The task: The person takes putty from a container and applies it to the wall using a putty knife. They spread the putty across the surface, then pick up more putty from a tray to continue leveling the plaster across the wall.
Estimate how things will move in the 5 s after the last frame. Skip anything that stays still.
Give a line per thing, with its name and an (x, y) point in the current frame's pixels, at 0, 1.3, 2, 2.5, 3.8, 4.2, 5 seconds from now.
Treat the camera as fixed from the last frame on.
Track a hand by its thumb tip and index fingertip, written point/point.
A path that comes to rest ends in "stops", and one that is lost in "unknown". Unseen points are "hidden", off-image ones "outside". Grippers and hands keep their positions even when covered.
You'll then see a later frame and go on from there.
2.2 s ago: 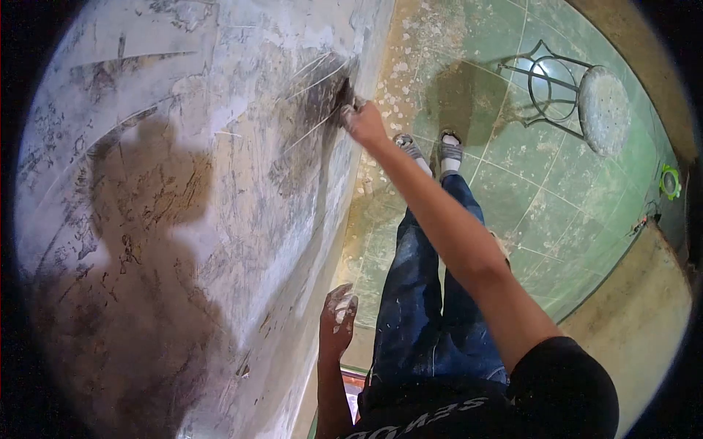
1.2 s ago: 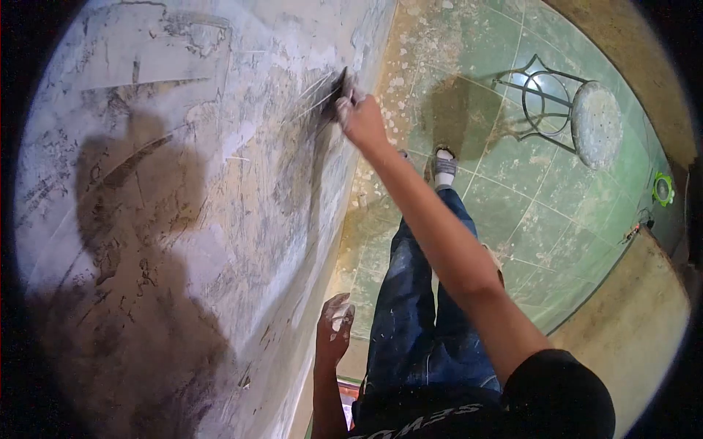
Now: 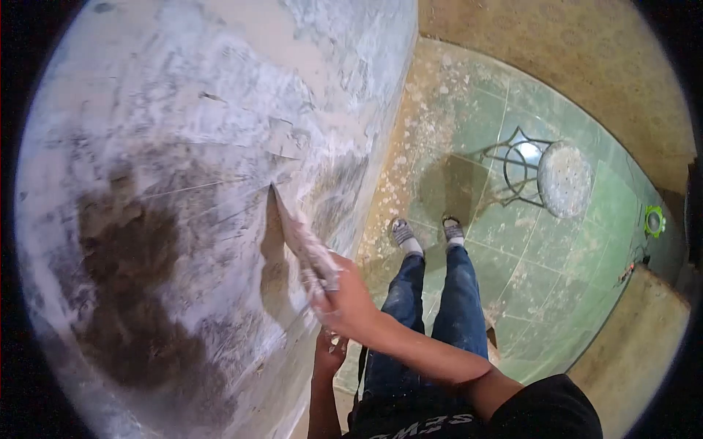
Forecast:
wide putty knife: (294, 228) (578, 228) (592, 290) (621, 332) (665, 328) (639, 362) (608, 378)
left hand: (346, 335)/(343, 323) (392, 393)/(378, 385) (425, 422)/(415, 418) (477, 422)/(465, 419) (631, 375)/(630, 364) (619, 370)/(613, 365) (595, 384)/(588, 378)
right hand: (307, 277)/(300, 243) (576, 232)/(567, 211) (591, 301)/(590, 274) (624, 336)/(620, 324) unknown

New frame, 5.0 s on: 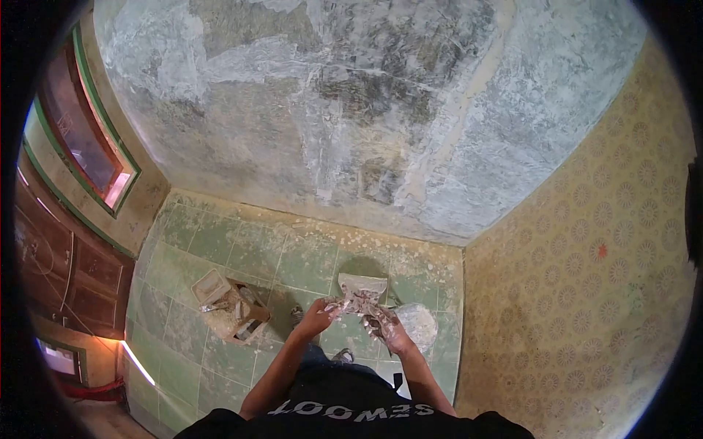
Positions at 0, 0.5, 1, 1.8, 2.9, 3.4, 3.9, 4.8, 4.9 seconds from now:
wide putty knife: (364, 294) (321, 224) (331, 187) (363, 202) (377, 158) (362, 194) (360, 174) (372, 189) (375, 173)
left hand: (339, 307)/(338, 303) (299, 236)/(302, 238) (317, 193)/(317, 197) (357, 204)/(354, 209) (374, 156)/(370, 160) (356, 194)/(355, 199) (355, 171)/(358, 174) (333, 228)/(331, 231) (335, 229)/(333, 230)
right hand: (375, 314)/(368, 308) (334, 242)/(331, 235) (347, 190)/(343, 196) (370, 206)/(369, 209) (385, 158)/(387, 161) (368, 197)/(367, 200) (368, 178)/(365, 178) (376, 190)/(376, 189) (379, 183)/(381, 176)

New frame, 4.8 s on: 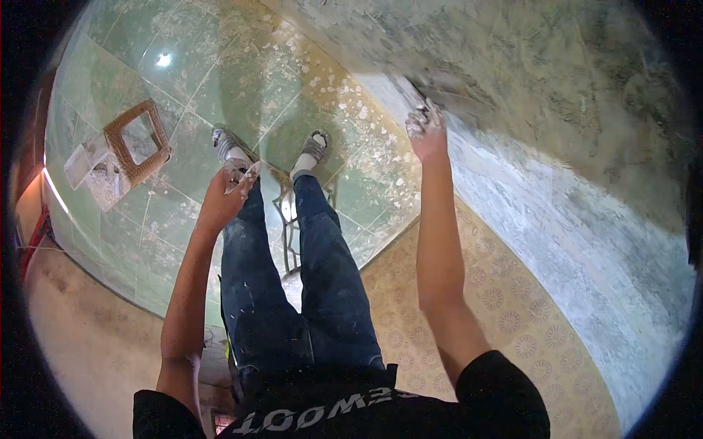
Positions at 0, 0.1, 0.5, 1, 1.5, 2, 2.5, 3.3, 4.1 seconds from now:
wide putty knife: (414, 97) (449, 104) (414, 139) (413, 100) (439, 161) (443, 123) (437, 165) (545, 214) (525, 156)
left hand: (252, 179)/(250, 172) (256, 181)/(254, 172) (277, 196)/(275, 181) (277, 193)/(277, 183) (274, 183)/(272, 171) (281, 200)/(276, 180) (278, 206)/(278, 184) (276, 197)/(277, 178) (279, 197)/(282, 178)
right hand: (417, 111)/(420, 102) (435, 142)/(453, 118) (438, 174)/(426, 168) (426, 109)/(420, 109) (434, 191)/(428, 171) (452, 142)/(447, 133) (456, 207)/(451, 187) (562, 235)/(551, 189) (532, 175)/(520, 140)

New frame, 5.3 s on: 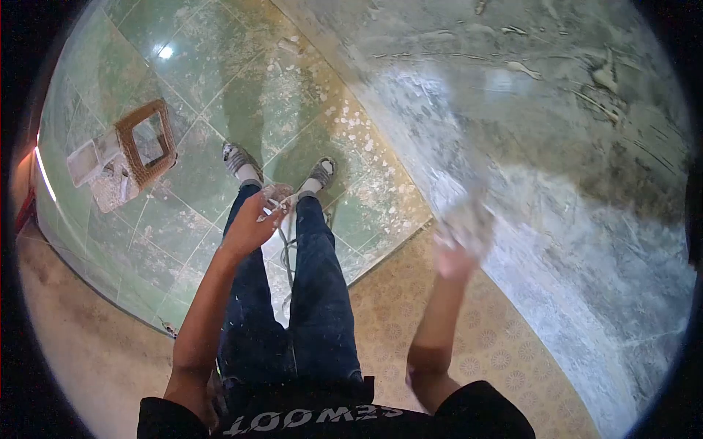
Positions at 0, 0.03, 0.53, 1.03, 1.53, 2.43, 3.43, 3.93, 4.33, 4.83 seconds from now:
wide putty knife: (476, 192) (445, 164) (437, 126) (353, 111) (364, 72) (622, 127) hidden hidden (379, 66) (479, 84)
left hand: (283, 207)/(285, 194) (278, 206)/(280, 193) (250, 220)/(254, 206) (197, 228)/(199, 212) (202, 235)/(206, 222) (123, 303)/(122, 285) unknown
right hand: (490, 210)/(483, 201) (462, 191)/(452, 187) (454, 149)/(446, 136) (360, 135)/(357, 137) (361, 76)/(365, 66) (618, 172)/(599, 138) unknown

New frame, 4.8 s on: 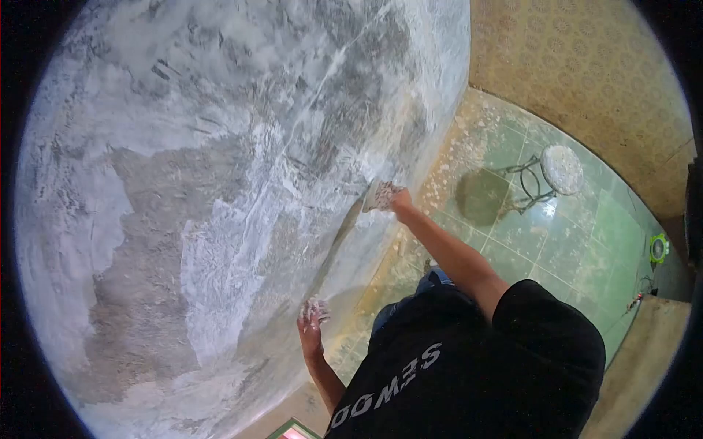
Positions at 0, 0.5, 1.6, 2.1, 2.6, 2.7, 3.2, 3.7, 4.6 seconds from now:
wide putty knife: (380, 196) (392, 191) (365, 191) (401, 205) (366, 192) (370, 186) (354, 187) (405, 189) (450, 368)
left hand: (317, 308)/(313, 298) (339, 296)/(337, 287) (329, 296)/(323, 288) (342, 286)/(340, 279) (348, 273)/(349, 267) (355, 266)/(357, 261) (340, 265)/(338, 256) (349, 273)/(349, 261) (307, 380)/(308, 372)
right hand: (382, 186)/(379, 186) (392, 186)/(389, 184) (360, 197)/(361, 193) (395, 206)/(395, 209) (374, 194)/(371, 186) (381, 195)/(375, 183) (355, 186)/(354, 184) (432, 194)/(414, 181) (462, 374)/(460, 368)

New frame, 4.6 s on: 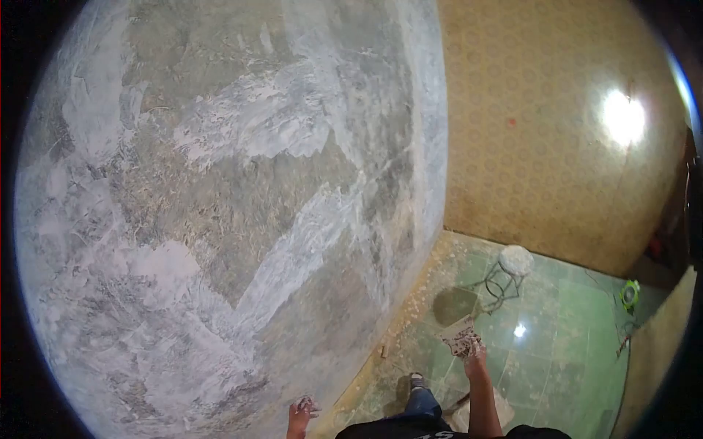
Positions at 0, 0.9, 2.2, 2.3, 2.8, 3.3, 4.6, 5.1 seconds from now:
wide putty knife: (461, 337) (566, 435) hidden hidden hidden (667, 293) (608, 239) (607, 234)
left hand: (311, 402)/(311, 397) (452, 435)/(448, 432) (640, 378)/(638, 375) (649, 365)/(648, 362) (654, 338)/(651, 336) (642, 343)/(638, 342) (631, 306)/(624, 312) (631, 306)/(625, 312)
right hand: (473, 338)/(469, 336) outside/(567, 436) unknown

